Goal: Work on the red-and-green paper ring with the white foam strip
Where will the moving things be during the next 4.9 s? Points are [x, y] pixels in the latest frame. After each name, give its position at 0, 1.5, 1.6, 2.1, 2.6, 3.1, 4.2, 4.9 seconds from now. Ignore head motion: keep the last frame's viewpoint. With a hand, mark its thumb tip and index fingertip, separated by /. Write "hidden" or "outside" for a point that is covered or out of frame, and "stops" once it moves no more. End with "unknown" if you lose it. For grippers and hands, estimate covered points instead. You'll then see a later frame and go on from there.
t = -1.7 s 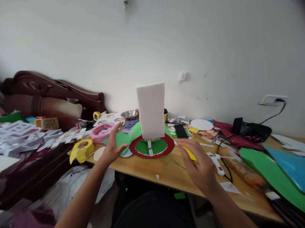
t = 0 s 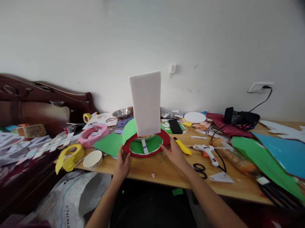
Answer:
red-and-green paper ring with white foam strip: [145, 142] [141, 154] [141, 155] [142, 155] [145, 156] [146, 160] [145, 164] [143, 160]
left hand: [130, 152]/[124, 142] [114, 170]/[113, 152] [115, 170]/[114, 152] [117, 170]/[116, 154] [114, 171]/[115, 152] [115, 178]/[111, 152] [113, 184]/[114, 155] [117, 182]/[113, 160]

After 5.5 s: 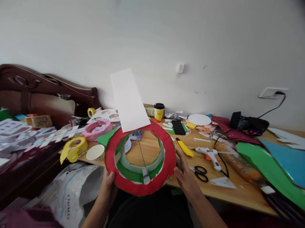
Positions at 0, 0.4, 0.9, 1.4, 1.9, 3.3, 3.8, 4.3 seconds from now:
red-and-green paper ring with white foam strip: [141, 158] [145, 163] [146, 161] [149, 160] [148, 162] [154, 175] [148, 162] [149, 166]
left hand: [114, 170]/[113, 155] [117, 168]/[113, 152] [120, 163]/[119, 152] unknown
right hand: [175, 167]/[174, 147] [173, 165]/[174, 150] [174, 158]/[170, 149] [175, 157]/[171, 149] [176, 159]/[173, 149] [193, 203]/[206, 154] [177, 165]/[176, 149] [174, 164]/[170, 158]

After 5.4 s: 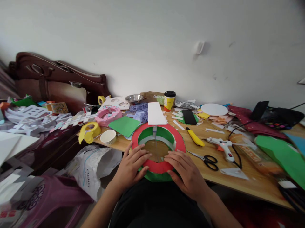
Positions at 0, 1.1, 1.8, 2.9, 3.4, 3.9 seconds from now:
red-and-green paper ring with white foam strip: [159, 151] [158, 151] [159, 153] [157, 152] [140, 151] [122, 150]
left hand: [147, 166]/[153, 156] [166, 196]/[162, 165] [145, 123]/[147, 119] [147, 124]/[151, 122] unknown
right hand: [169, 171]/[164, 160] [167, 177]/[163, 160] [177, 134]/[172, 131] [170, 126]/[168, 123] [194, 133]/[191, 132] [171, 142]/[168, 138]

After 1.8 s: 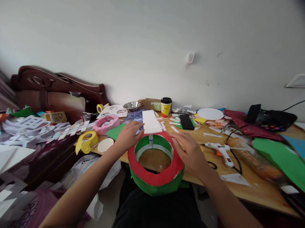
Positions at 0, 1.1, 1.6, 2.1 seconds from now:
red-and-green paper ring with white foam strip: [156, 161] [155, 160] [138, 159] [119, 159]
right hand: [173, 141]/[169, 138] [166, 133]/[164, 130] [190, 139]/[188, 138] [168, 149]/[166, 145]

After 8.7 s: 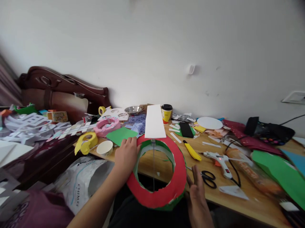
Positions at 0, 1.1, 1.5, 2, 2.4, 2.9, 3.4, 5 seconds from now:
red-and-green paper ring with white foam strip: [156, 171] [157, 161] [156, 167] [158, 167] [156, 162] [155, 160] [153, 154] [160, 153]
right hand: [196, 184]/[195, 168] [154, 200]/[151, 182] [184, 174]/[178, 167] [188, 162]/[184, 156] [186, 170]/[186, 155] [188, 170]/[187, 155] [179, 161]/[176, 155] unknown

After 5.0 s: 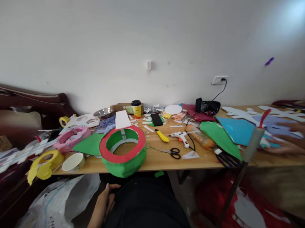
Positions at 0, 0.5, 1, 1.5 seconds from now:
small white glue bottle with teal cap: hidden hidden [184, 131] [153, 120]
left hand: [109, 183]/[119, 188] [116, 182]/[122, 191] [166, 155]/[155, 125] [160, 122]/[156, 119]

